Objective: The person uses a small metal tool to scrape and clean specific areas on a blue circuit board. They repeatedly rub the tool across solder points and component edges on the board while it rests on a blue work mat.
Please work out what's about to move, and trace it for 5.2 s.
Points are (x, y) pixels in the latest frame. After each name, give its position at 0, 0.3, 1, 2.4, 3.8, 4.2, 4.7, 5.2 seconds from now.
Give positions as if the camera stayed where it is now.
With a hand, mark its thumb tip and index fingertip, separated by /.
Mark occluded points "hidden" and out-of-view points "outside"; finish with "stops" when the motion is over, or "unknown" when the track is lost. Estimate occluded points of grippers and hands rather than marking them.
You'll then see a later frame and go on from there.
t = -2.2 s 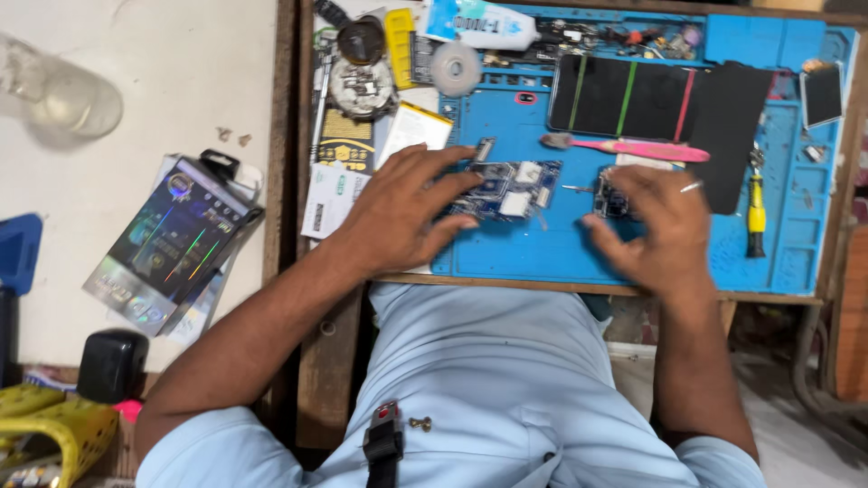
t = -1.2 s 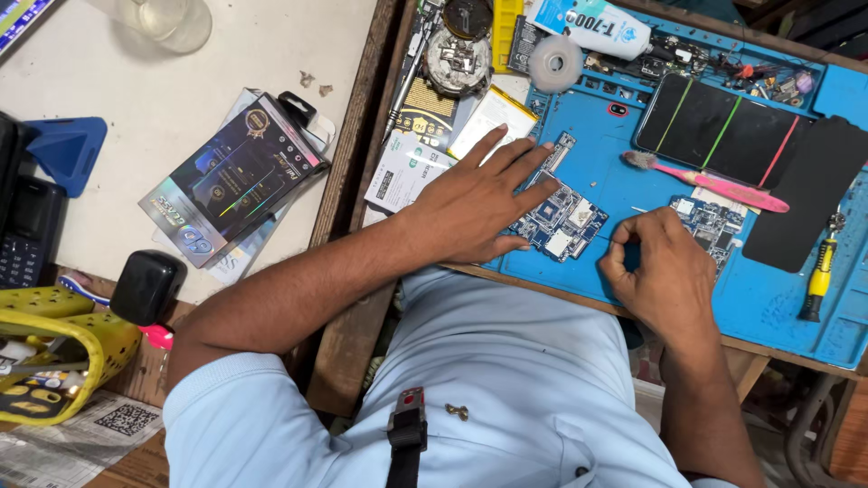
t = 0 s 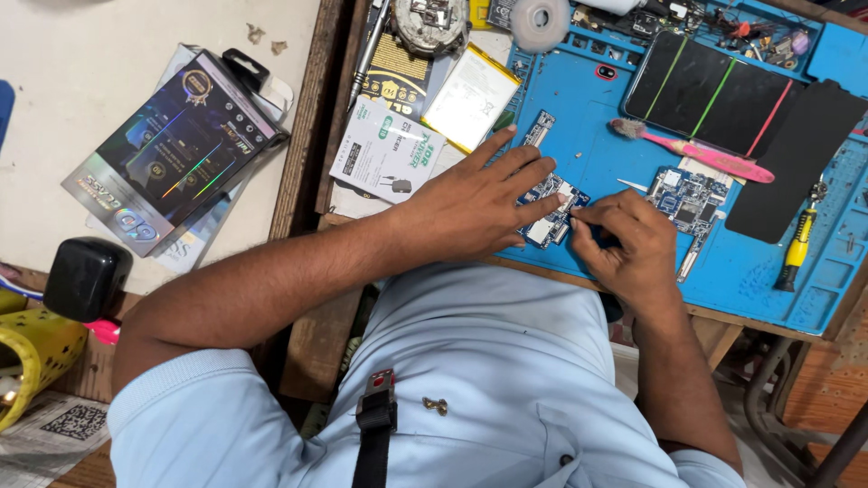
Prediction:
blue circuit board: (549, 210) (549, 211) (549, 210) (538, 248) stops
left hand: (518, 247)/(560, 197) (517, 248)/(556, 197) (518, 249)/(555, 197) (507, 280)/(550, 237) (509, 269)/(552, 226) stops
right hand: (573, 222)/(578, 212) (572, 219)/(577, 212) (581, 205)/(585, 199) (573, 230)/(578, 222) (570, 226)/(572, 216) (569, 226)/(571, 216) (572, 225)/(572, 215) (578, 222)/(573, 210)

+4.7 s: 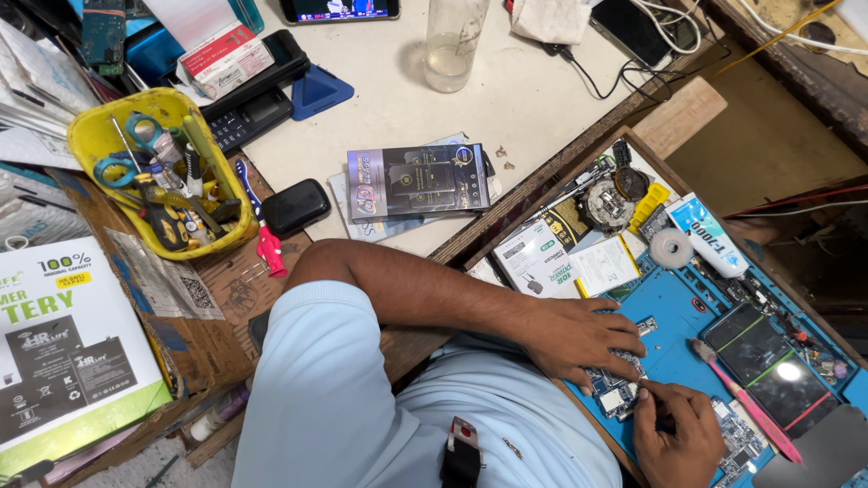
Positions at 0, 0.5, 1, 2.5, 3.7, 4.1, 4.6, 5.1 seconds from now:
left hand: (580, 396)/(636, 381) (579, 395)/(633, 381) (579, 396)/(633, 382) (589, 389)/(591, 377) (594, 399)/(588, 384) (605, 392)/(629, 382) (608, 376)/(618, 370) (627, 384)/(631, 370)

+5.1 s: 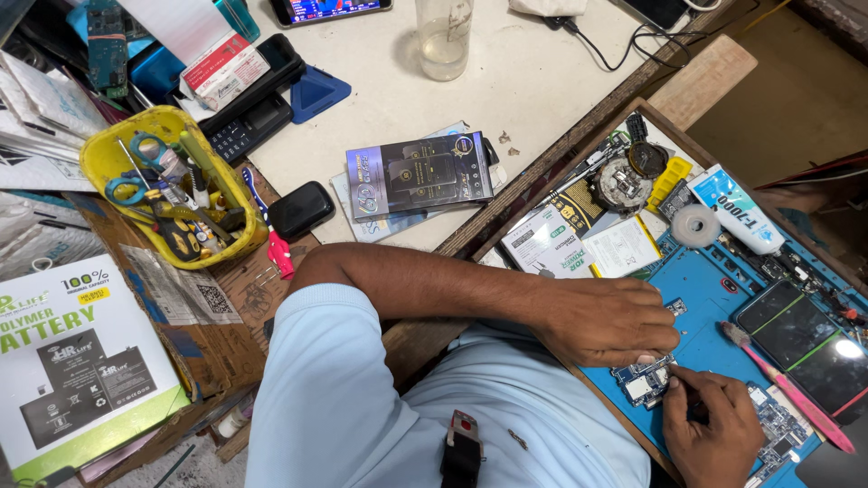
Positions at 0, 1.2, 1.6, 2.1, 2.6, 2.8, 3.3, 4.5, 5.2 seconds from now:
left hand: (647, 367)/(652, 352) (663, 231)/(656, 230) (656, 207)/(652, 216) (639, 306)/(654, 305) (592, 378)/(622, 370) (604, 374)/(619, 375) (601, 368)/(601, 366) (603, 364)/(642, 352) (604, 368)/(648, 355)

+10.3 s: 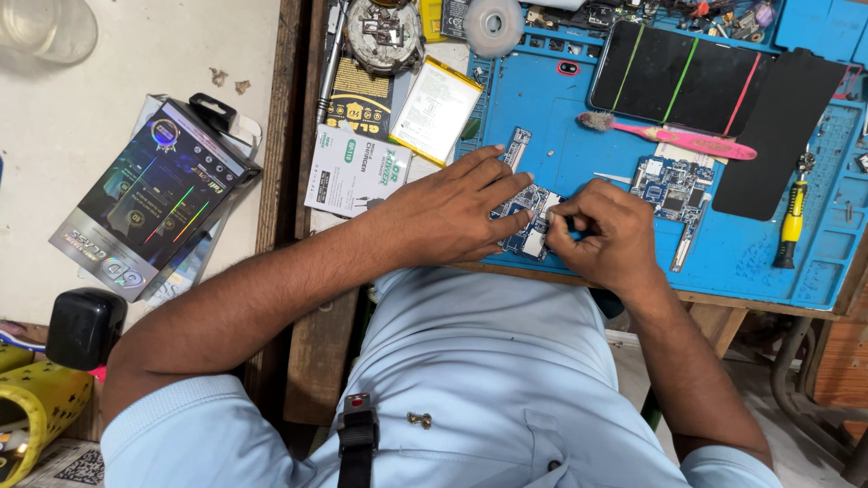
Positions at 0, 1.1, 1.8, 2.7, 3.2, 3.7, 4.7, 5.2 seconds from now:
blue circuit board: (528, 218) (531, 220) (531, 220) (532, 220) (521, 241) (503, 244) (531, 224) (527, 222)
small metal scraping tool: (548, 210) (580, 190) (563, 224) (572, 207) (566, 223) (572, 214) (586, 202) (586, 198)
left hand: (492, 254)/(525, 213) (491, 256)/(521, 217) (488, 257)/(518, 218) (489, 256)/(523, 218) (480, 273)/(517, 235) (470, 280)/(501, 237) (485, 257)/(522, 162) (481, 256)/(542, 133)
right hand: (556, 210)/(559, 209) (585, 193)/(588, 189) (567, 227)/(572, 222) (573, 214)/(579, 215) (572, 224)/(581, 216) (581, 233)/(583, 225) (593, 205)/(596, 196) (592, 197)/(600, 174)

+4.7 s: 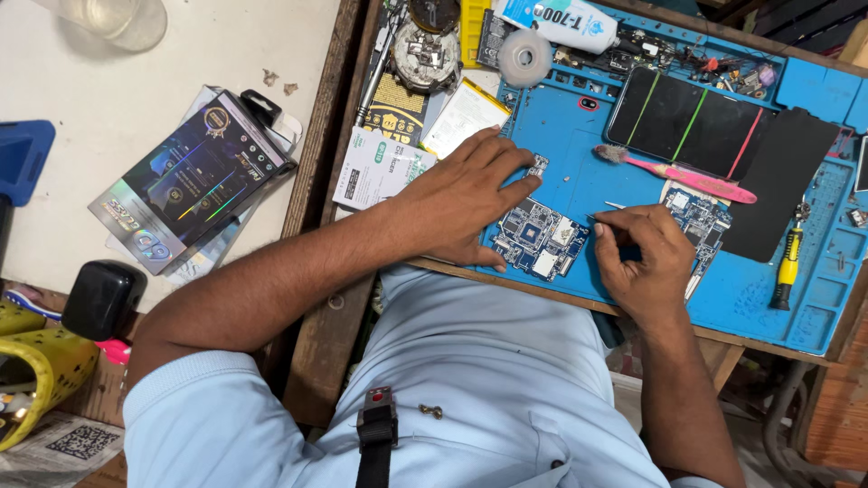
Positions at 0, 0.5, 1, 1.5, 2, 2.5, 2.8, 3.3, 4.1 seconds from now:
blue circuit board: (540, 236) (536, 234) (540, 233) (541, 231) (537, 227) (540, 229) (537, 229) (520, 244) (516, 239)
small metal scraping tool: (593, 220) (593, 216) (593, 213) (588, 245) (585, 231) (580, 233) (577, 228) (566, 245) (570, 229)
left hand: (495, 266)/(534, 177) (491, 265)/(554, 150) (492, 266)/(555, 162) (494, 260)/(541, 191) (494, 256)/(531, 187) (495, 257)/(533, 189) (491, 260)/(533, 192) (481, 266)/(517, 205) (476, 261)/(511, 201)
right hand: (599, 223)/(602, 215) (598, 216)/(606, 194) (600, 219)/(600, 211) (594, 251)/(596, 241) (591, 239)/(594, 232) (585, 241)/(590, 232) (581, 236)/(587, 227) (565, 245)/(574, 237) (575, 231)/(581, 222)

